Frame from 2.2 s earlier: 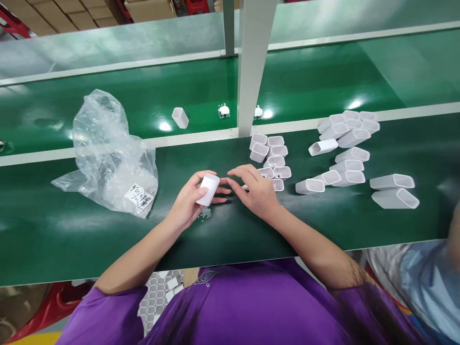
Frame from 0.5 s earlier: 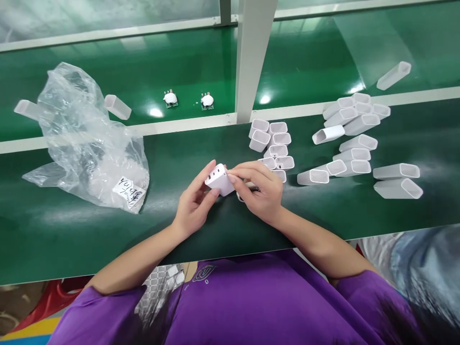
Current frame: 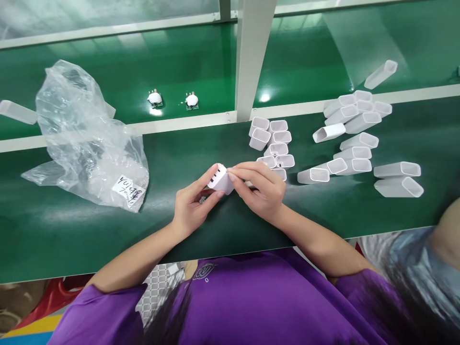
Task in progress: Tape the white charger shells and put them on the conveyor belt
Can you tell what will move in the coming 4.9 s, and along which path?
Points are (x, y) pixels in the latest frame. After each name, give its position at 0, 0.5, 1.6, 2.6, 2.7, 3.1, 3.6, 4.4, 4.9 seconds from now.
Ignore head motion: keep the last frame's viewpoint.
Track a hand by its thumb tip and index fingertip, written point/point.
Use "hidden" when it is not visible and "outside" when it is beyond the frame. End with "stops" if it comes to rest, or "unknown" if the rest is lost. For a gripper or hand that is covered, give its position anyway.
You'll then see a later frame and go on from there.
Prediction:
white charger shell: (221, 179) (219, 179) (219, 179) (192, 178) (192, 178) (192, 181) (200, 184) (207, 189) (207, 189)
white tape roll: hidden hidden (243, 187) hidden hidden hidden (228, 180) (229, 190) (232, 193)
left hand: (223, 193)/(216, 165) (222, 192)/(217, 168) (221, 186)/(218, 164) (203, 177)/(203, 167) (204, 177)/(203, 167) (204, 175)/(203, 170) (208, 175)/(209, 171) (217, 185)/(217, 178) (217, 194)/(221, 180)
right hand: (235, 174)/(227, 175) (231, 177)/(222, 172) (230, 170)/(223, 171) (213, 203)/(203, 175) (213, 204)/(203, 176) (213, 205)/(200, 180) (223, 168)/(224, 176) (224, 185)/(220, 180) (225, 189)/(221, 186)

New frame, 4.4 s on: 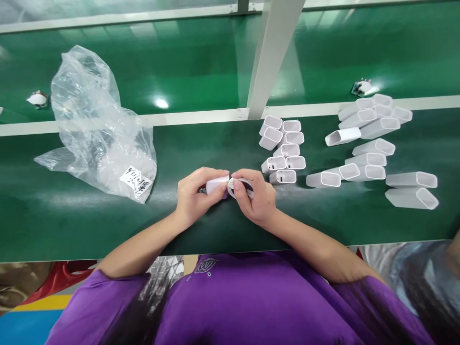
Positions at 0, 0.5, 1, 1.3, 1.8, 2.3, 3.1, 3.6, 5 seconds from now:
white charger shell: (217, 185) (218, 185) (219, 187) (219, 190) (220, 189) (220, 186) (199, 74) outside outside
white charger shell: (271, 138) (271, 138) (271, 138) (271, 138) (271, 138) (271, 138) (271, 138) (268, 138) (218, 158)
left hand: (226, 182)/(227, 175) (226, 191)/(232, 177) (227, 191)/(231, 182) (224, 188)/(226, 178) (225, 188)/(225, 177) (227, 184)/(226, 176) (210, 62)/(199, 55) (262, 142)/(261, 140) (214, 145)/(221, 154)
right hand: (235, 182)/(231, 177) (236, 186)/(232, 183) (236, 187)/(231, 184) (241, 179)/(235, 176) (239, 178)/(235, 175) (233, 178)/(227, 177) (225, 179)/(224, 184) (220, 183)/(225, 190) (223, 191)/(223, 194)

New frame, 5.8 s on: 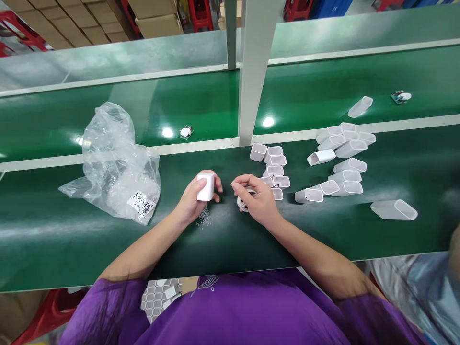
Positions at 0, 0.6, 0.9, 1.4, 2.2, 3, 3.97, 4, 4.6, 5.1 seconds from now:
white charger shell: (206, 186) (215, 201) (214, 203) (215, 200) (225, 193) (224, 192) (222, 193) (222, 193) (218, 188) (217, 187)
left hand: (209, 177)/(215, 178) (222, 190)/(233, 187) (222, 194)/(235, 184) (218, 185)/(231, 182) (227, 197)/(228, 178) (232, 203)/(225, 181) (231, 207)/(223, 181) (232, 207)/(223, 182) (227, 200)/(220, 177) (221, 190)/(220, 173)
right hand: (232, 183)/(233, 186) (235, 184)/(232, 186) (237, 183)/(231, 185) (234, 184)/(231, 186) (234, 187)/(232, 188) (236, 187)/(232, 190) (236, 189)/(232, 192) (236, 189)/(232, 192) (232, 194)/(222, 185) (231, 193)/(220, 180)

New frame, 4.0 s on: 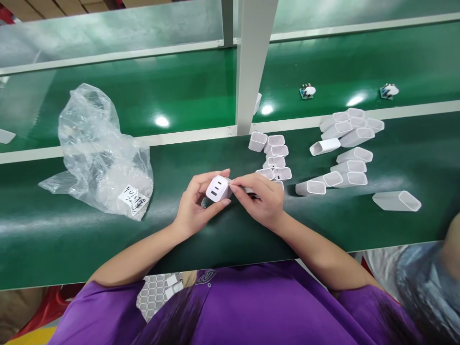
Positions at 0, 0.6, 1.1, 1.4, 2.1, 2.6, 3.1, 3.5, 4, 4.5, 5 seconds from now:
white charger shell: (218, 189) (215, 183) (213, 182) (212, 183) (216, 199) (217, 201) (221, 205) (221, 204) (221, 198) (190, 105) (124, 110)
white tape roll: (252, 195) (246, 196) (243, 194) (243, 196) (243, 188) (239, 191) (235, 199) (239, 195) (234, 192) (227, 194) (222, 201)
left hand: (230, 203)/(220, 175) (225, 195)/(216, 170) (217, 184)/(216, 165) (215, 182)/(217, 166) (220, 192)/(220, 185) (223, 195)/(221, 189) (227, 206)/(222, 195) (223, 198)/(219, 190) (225, 194)/(219, 185) (191, 113)/(183, 96) (225, 122)/(219, 121)
right hand: (234, 184)/(229, 187) (230, 188)/(219, 180) (229, 187)/(216, 174) (235, 174)/(226, 171) (241, 180)/(233, 174) (237, 184)/(227, 181) (236, 192)/(222, 191) (240, 185)/(230, 185) (234, 183)/(225, 182) (217, 190)/(213, 186) (211, 198)/(207, 198)

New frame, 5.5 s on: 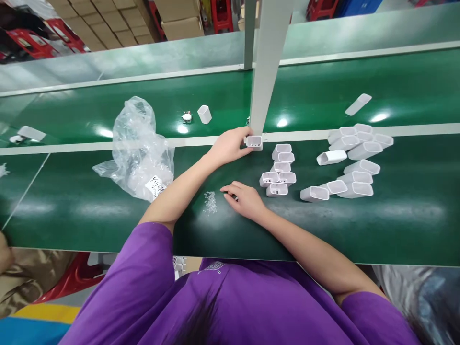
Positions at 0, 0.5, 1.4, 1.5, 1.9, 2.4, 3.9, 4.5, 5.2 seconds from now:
white charger shell: (253, 143) (203, 148) (222, 172) (224, 175) (231, 182) (231, 190) (227, 184) (225, 190) (229, 196)
white tape roll: (234, 196) (238, 195) (250, 192) (253, 192) (254, 194) (251, 195) (267, 187) (253, 177) (250, 184)
left hand: (250, 149)/(251, 140) (203, 156)/(201, 145) (232, 181)/(223, 165) (236, 182)/(228, 167) (235, 184)/(236, 167) (244, 202)/(233, 178) (232, 181)/(233, 167) (231, 184)/(230, 171) (233, 193)/(232, 181)
right hand: (225, 194)/(219, 191) (217, 191)/(217, 193) (242, 168)/(239, 170) (245, 169)/(240, 171) (249, 173)/(242, 174) (245, 179)/(238, 178) (263, 154)/(252, 170) (246, 170)/(245, 168) (245, 179)/(242, 177)

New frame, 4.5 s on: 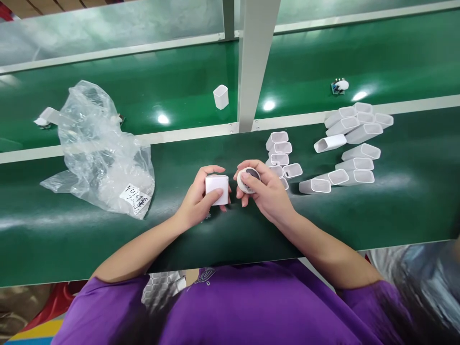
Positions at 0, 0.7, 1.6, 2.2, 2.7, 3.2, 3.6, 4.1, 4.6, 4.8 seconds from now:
white charger shell: (217, 190) (221, 195) (204, 161) (187, 106) (160, 110) (160, 110) (160, 110) (160, 110) hidden hidden
white charger shell: (277, 138) (277, 138) (277, 138) (277, 138) (277, 138) (194, 138) (176, 161) (177, 165) (201, 189) (216, 187)
white tape roll: (249, 179) (246, 189) (243, 179) (230, 195) (226, 200) (226, 202) (231, 200) (238, 198) (248, 196) (251, 201)
left hand: (223, 189)/(220, 172) (226, 198)/(224, 184) (214, 169)/(202, 152) (212, 93)/(186, 91) (264, 145)/(291, 139) (190, 131)/(204, 138) (171, 166)/(183, 145) (173, 171)/(183, 149) (209, 188)/(211, 168) (226, 190)/(220, 172)
right hand: (239, 173)/(238, 168) (239, 183)/(235, 181) (236, 172)/(235, 166) (218, 193)/(216, 199) (215, 199)/(212, 202) (218, 200)/(209, 195) (207, 198)/(208, 198) (208, 195)/(209, 199) (231, 181)/(228, 183) (236, 183)/(230, 185)

